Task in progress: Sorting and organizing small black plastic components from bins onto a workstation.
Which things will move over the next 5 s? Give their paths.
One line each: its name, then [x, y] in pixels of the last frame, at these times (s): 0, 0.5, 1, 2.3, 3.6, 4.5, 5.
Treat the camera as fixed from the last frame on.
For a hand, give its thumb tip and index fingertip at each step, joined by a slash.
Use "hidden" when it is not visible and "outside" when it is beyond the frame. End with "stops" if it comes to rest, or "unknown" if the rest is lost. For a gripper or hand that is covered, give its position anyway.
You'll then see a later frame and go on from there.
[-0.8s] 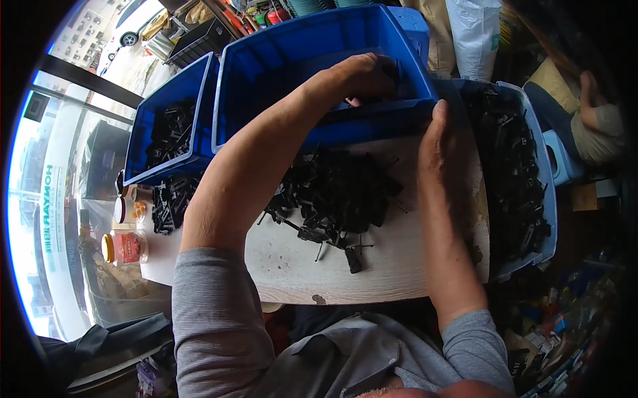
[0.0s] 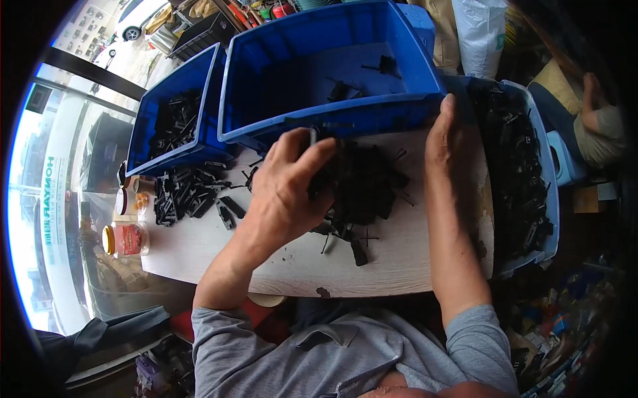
second handful of black plastic components: [344, 91] [344, 91] [344, 91] [370, 89] [342, 93] [316, 154] hidden
left hand: [326, 186]/[336, 144] [326, 179]/[320, 135] [307, 114]/[306, 90] [391, 99]/[392, 99] [378, 96]/[391, 87] [331, 178]/[333, 155] [280, 132]/[284, 106]
right hand: [454, 96]/[455, 95] [455, 97]/[448, 97] [454, 95]/[446, 94] [449, 99]/[434, 102] [452, 95]/[447, 88] [457, 98]/[455, 92] [458, 98]/[450, 94]

